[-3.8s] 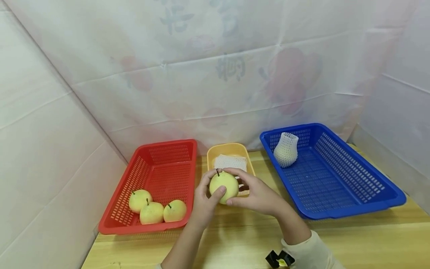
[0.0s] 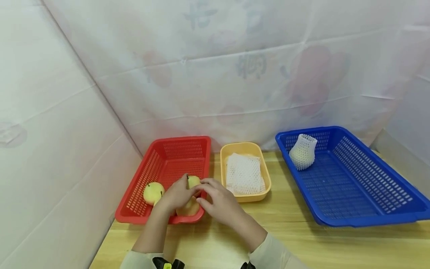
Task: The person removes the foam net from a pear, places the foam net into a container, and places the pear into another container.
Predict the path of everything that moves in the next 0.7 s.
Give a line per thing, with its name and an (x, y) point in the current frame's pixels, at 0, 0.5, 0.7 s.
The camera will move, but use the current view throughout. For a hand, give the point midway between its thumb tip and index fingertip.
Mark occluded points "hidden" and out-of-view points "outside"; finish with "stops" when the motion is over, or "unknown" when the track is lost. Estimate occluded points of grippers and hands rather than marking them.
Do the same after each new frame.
right hand: (197, 196) (214, 178) (239, 151)

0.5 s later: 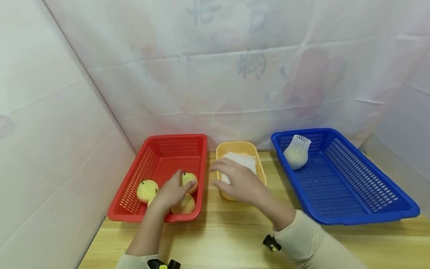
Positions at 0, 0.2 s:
right hand: (212, 177) (238, 150)

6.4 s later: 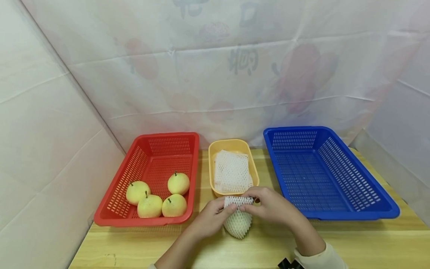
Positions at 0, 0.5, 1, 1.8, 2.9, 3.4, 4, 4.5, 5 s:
white foam net sleeve: (238, 217) (237, 216) (236, 216) (236, 214) (236, 211) (236, 211) (236, 210) (236, 208) (235, 207)

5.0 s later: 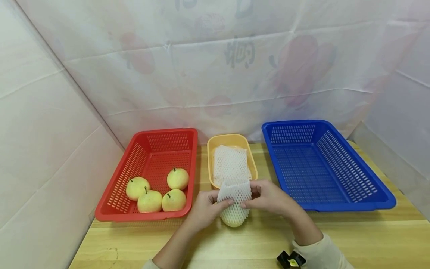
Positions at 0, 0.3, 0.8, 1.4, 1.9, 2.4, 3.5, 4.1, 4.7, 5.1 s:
white foam net sleeve: (234, 201) (236, 198) (236, 196) (236, 193) (234, 187) (233, 183) (228, 180) (224, 170) (225, 136) (238, 134)
left hand: (237, 203) (237, 200) (236, 200) (234, 196) (234, 195) (232, 191) (225, 173) (231, 167) (229, 137) (234, 137)
right hand: (243, 204) (243, 200) (243, 201) (241, 195) (241, 190) (242, 186) (237, 180) (235, 171) (231, 197) (229, 207)

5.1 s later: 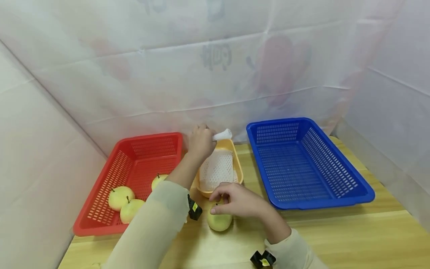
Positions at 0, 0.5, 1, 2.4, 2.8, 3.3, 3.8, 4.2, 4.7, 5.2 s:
yellow pear: (220, 218) (220, 218) (220, 218) (220, 218) (220, 218) (220, 218) (220, 218) (223, 212) (222, 206) (214, 197)
white foam net sleeve: (222, 136) (225, 142) (226, 145) hidden (219, 147) (216, 147) stops

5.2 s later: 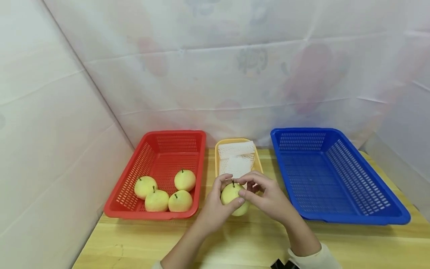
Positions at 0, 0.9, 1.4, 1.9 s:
yellow pear: (235, 199) (217, 181) (201, 174) (164, 161)
left hand: (241, 189) (224, 176) (201, 169) (173, 156)
right hand: (243, 191) (223, 184) (205, 176) (183, 174)

